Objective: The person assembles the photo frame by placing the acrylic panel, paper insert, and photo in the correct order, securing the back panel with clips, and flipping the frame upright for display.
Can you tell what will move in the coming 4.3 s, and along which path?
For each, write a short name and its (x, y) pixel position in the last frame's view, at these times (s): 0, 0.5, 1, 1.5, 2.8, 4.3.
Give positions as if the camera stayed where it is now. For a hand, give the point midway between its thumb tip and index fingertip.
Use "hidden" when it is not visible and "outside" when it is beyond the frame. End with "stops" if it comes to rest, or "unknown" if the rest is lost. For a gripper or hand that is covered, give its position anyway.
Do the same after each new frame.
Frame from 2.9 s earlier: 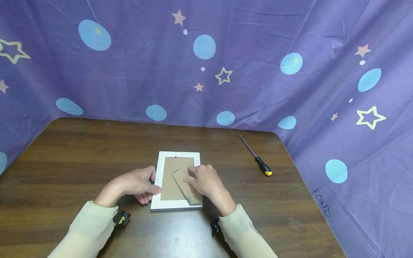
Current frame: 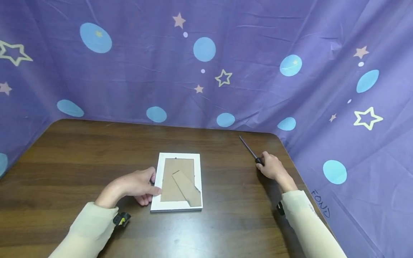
black and yellow screwdriver: (256, 158) (240, 152) (226, 150) (215, 154) (207, 152) (199, 159)
right hand: (253, 161) (238, 152) (220, 153) (208, 156) (204, 155) (201, 163)

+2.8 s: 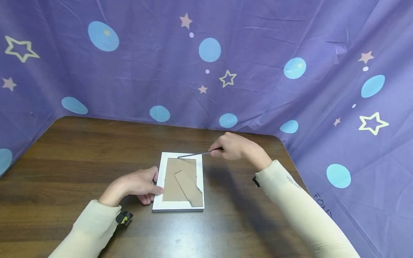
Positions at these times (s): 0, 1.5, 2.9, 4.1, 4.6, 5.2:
black and yellow screwdriver: (210, 152) (203, 159) (195, 141) (192, 159) (190, 172) (188, 179)
right hand: (207, 155) (204, 164) (198, 136) (197, 170) (192, 183) (188, 184)

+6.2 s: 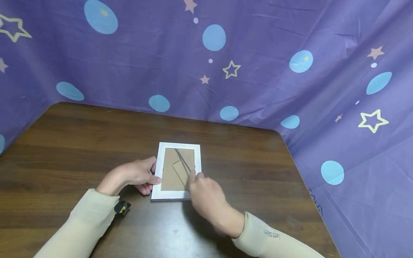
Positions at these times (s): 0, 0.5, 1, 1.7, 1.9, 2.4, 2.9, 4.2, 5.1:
black and yellow screwdriver: (190, 171) (204, 149) (200, 152) (191, 154) (189, 155) (183, 154) (184, 153) (197, 160) (201, 164)
right hand: (192, 175) (200, 151) (200, 153) (192, 153) (192, 153) (186, 152) (189, 150) (200, 163) (202, 169)

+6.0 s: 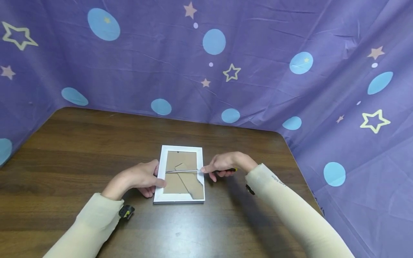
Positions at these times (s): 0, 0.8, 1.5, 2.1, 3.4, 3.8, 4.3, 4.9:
black and yellow screwdriver: (203, 171) (203, 171) (203, 173) (208, 165) (208, 176) (198, 181) (205, 169) (196, 152)
right hand: (204, 176) (203, 178) (202, 179) (208, 169) (214, 175) (206, 172) (193, 179) (183, 168)

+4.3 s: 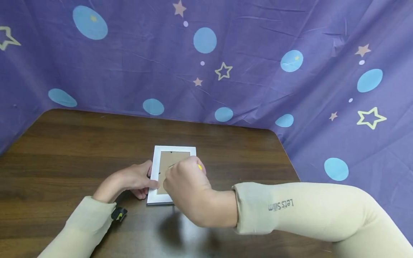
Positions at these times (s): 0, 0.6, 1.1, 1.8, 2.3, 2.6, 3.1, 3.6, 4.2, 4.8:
black and yellow screwdriver: (197, 170) (188, 152) (180, 173) (182, 167) (184, 164) (186, 163) (185, 161) (190, 165) (197, 168) (199, 168)
right hand: (185, 180) (175, 169) (177, 155) (184, 158) (182, 155) (183, 154) (186, 155) (192, 159) (200, 165) (201, 166)

